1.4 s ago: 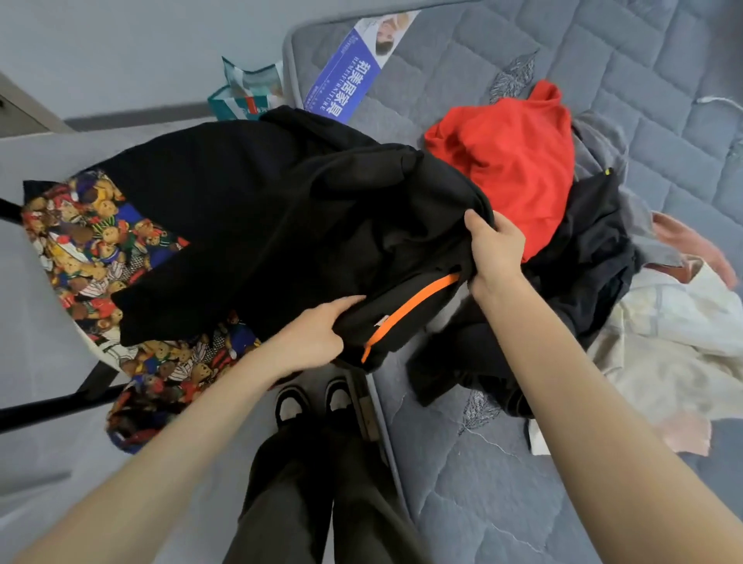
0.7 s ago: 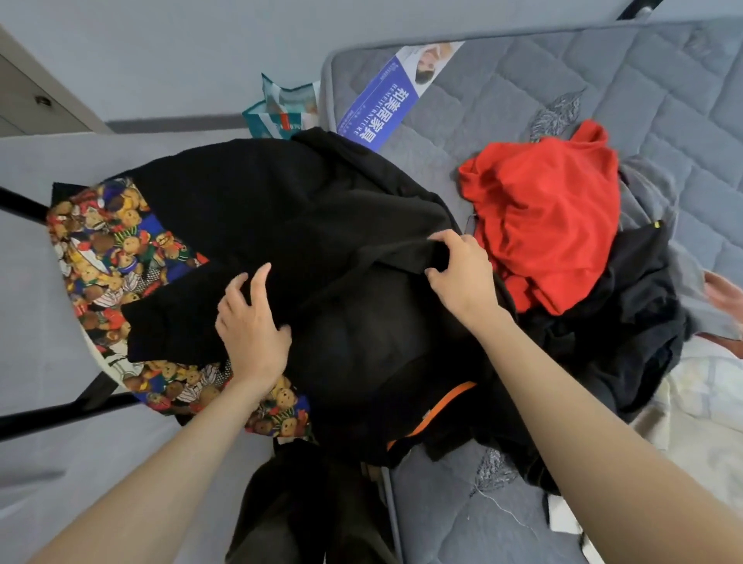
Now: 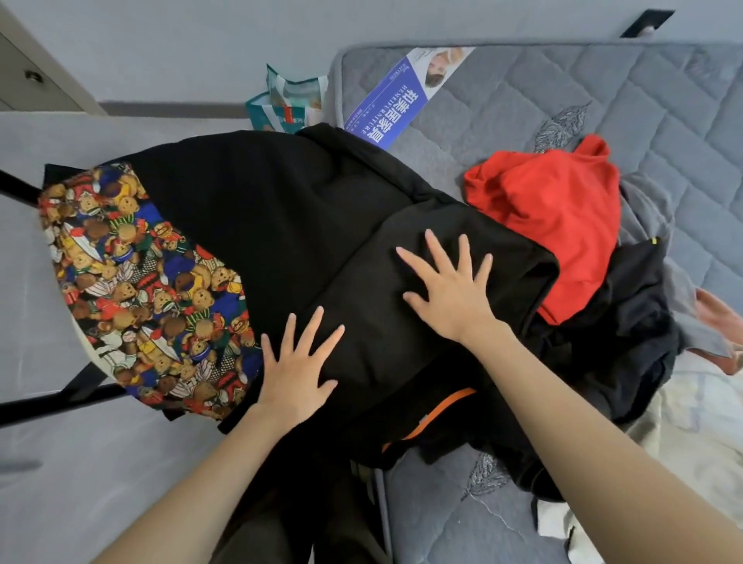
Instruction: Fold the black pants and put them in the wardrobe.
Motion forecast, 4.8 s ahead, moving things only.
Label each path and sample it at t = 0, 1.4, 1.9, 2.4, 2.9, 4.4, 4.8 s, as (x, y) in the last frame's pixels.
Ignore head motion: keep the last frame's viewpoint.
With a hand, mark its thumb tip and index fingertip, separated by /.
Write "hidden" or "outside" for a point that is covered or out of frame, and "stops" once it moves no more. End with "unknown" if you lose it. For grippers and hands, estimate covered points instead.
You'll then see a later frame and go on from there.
black garment with teddy-bear print: (296, 279) (264, 309) (268, 317) (210, 385) (174, 410) (307, 267) (302, 269)
left hand: (334, 374)/(339, 317) (223, 431)/(168, 395) (173, 516)/(165, 481) outside outside (384, 280)/(388, 266) (369, 318)/(377, 293)
right hand: (409, 297)/(406, 250) (332, 419)/(302, 416) (302, 432)/(286, 414) (152, 547)/(134, 523) (172, 544)/(172, 549) (446, 320)/(465, 308) (415, 281)/(423, 294)

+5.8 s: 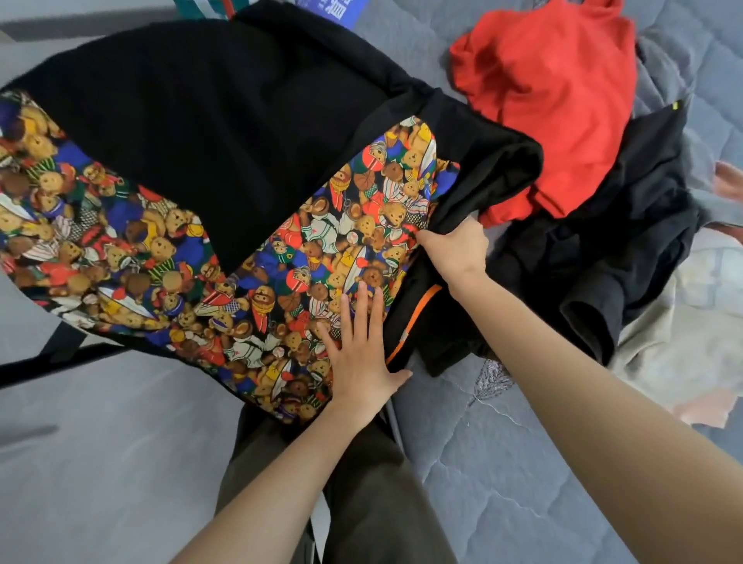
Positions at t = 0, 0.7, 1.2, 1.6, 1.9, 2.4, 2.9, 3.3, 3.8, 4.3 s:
black garment with teddy-bear print: (267, 215) (266, 236) (182, 171) (205, 179) (207, 178) (228, 182) (277, 186) (202, 193) (217, 188) (205, 211)
left hand: (412, 368)/(371, 287) (375, 347)/(411, 321) (158, 223)/(120, 137) (285, 326)/(212, 244) (271, 335)/(221, 250) (275, 329)/(235, 250) (243, 351)/(290, 303) (94, 266)/(107, 230) (194, 224)/(121, 185) (160, 263)/(138, 287)
right hand: (419, 232)/(439, 229) (485, 208)/(502, 193) (254, 94)/(294, 77) (328, 113)/(383, 135) (335, 96)/(364, 85) (352, 140)/(379, 162) (439, 146)/(479, 139) outside (264, 164)/(254, 129) (242, 187)/(233, 119)

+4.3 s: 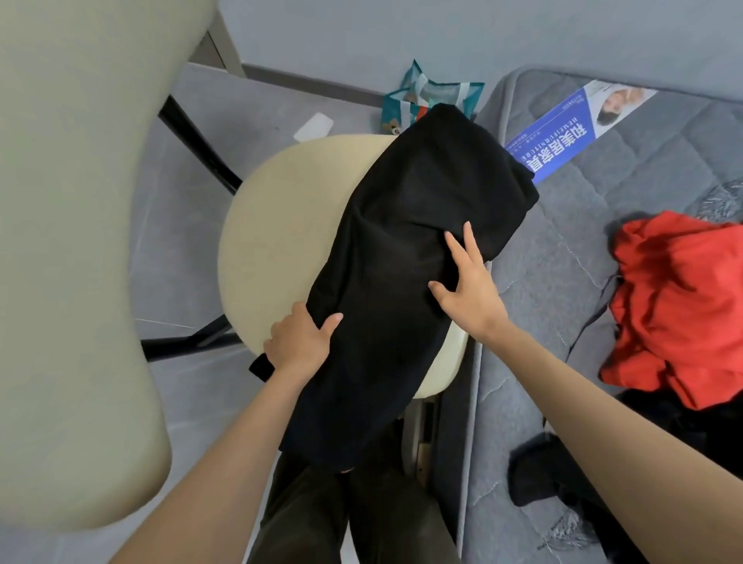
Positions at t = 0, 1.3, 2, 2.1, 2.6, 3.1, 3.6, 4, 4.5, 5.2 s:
black garment with teddy-bear print: (389, 285) (379, 272) (382, 261) (383, 255) (388, 252) (390, 252) (387, 268) (402, 228) outside (447, 253)
left hand: (334, 310)/(303, 319) (335, 188)/(326, 214) (341, 120)/(346, 140) (340, 115)/(344, 134) (345, 122)/(354, 141) (364, 125)/(348, 144) (362, 190)/(346, 227) (358, 88)/(364, 137) unknown
right hand: (430, 281)/(445, 229) (442, 161)/(462, 171) (462, 141)/(465, 135) (471, 120)/(472, 119) (455, 126)/(464, 141) (458, 155)/(483, 154) (436, 210)/(439, 223) (482, 115)/(474, 145) unknown

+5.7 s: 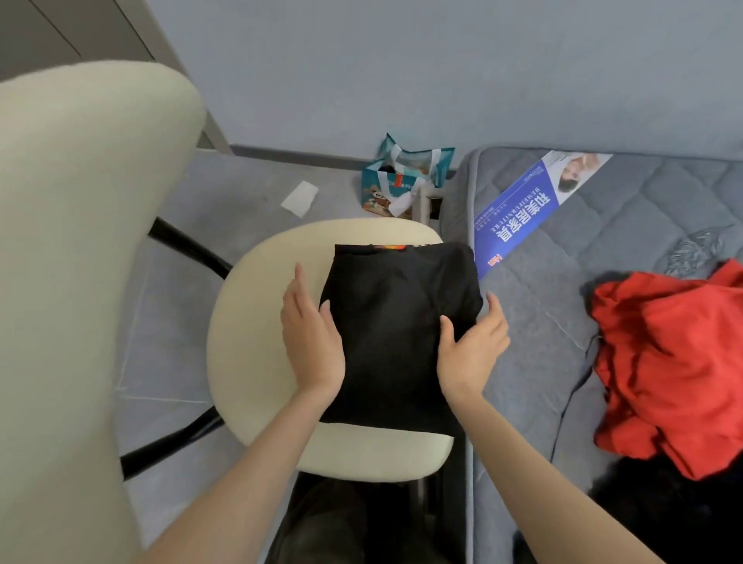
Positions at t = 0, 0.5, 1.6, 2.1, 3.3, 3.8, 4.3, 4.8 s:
black garment with teddy-bear print: (395, 335) (392, 340) (400, 367) outside hidden hidden hidden hidden
left hand: (325, 298)/(296, 264) (377, 314)/(373, 277) (367, 339)/(317, 301) outside unknown
right hand: (447, 318)/(482, 292) (406, 308)/(420, 273) (426, 342)/(465, 296) outside unknown

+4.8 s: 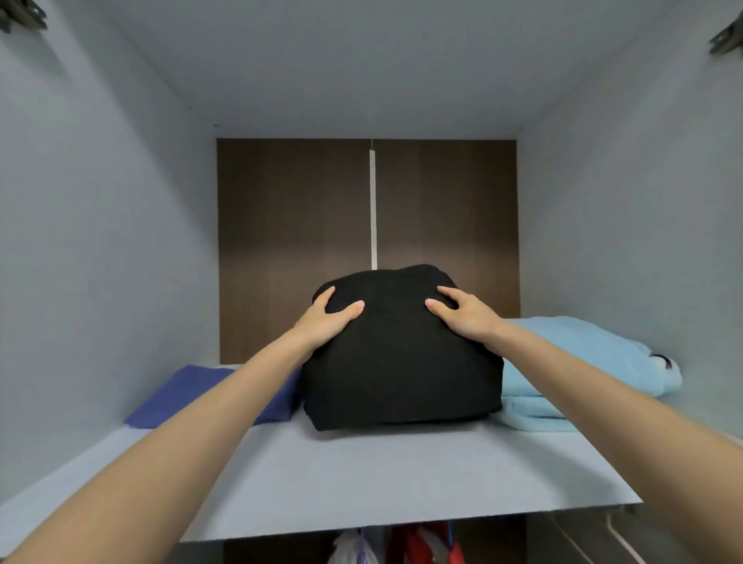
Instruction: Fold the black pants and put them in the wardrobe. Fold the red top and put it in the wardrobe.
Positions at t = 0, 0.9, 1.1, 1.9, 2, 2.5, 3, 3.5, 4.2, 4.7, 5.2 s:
black garment with teddy-bear print: (398, 351) (391, 369) (395, 366) (388, 362) (388, 362) (388, 362) hidden hidden hidden hidden hidden
left hand: (363, 300)/(335, 287) (374, 323)/(376, 321) (375, 313)/(376, 302) outside/(587, 491) outside unknown
right hand: (426, 297)/(435, 285) (398, 326)/(394, 326) (431, 319)/(424, 307) outside outside unknown

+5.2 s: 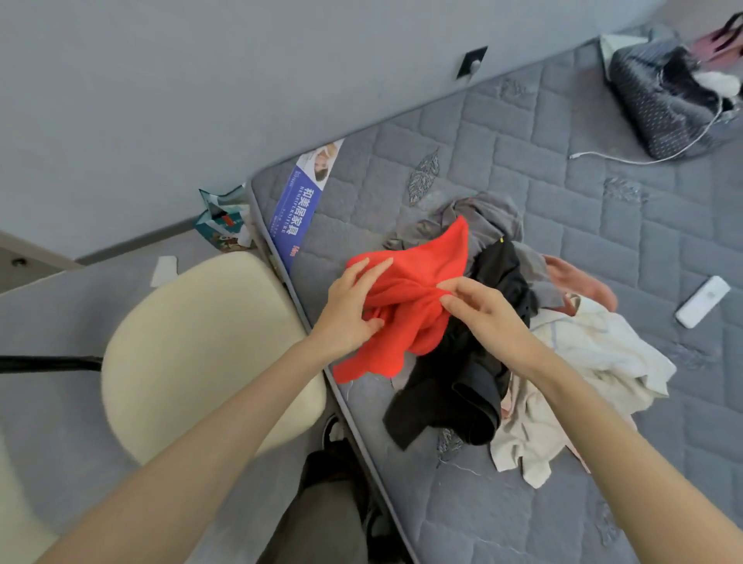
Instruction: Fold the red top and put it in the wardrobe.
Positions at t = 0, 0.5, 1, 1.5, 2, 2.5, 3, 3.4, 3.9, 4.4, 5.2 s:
red polo shirt: (404, 297) (367, 492) outside outside outside outside outside outside outside outside (184, 450)
left hand: (380, 322)/(387, 266) (319, 417)/(308, 442) outside outside outside unknown
right hand: (440, 298)/(430, 298) (463, 448)/(484, 447) outside unknown

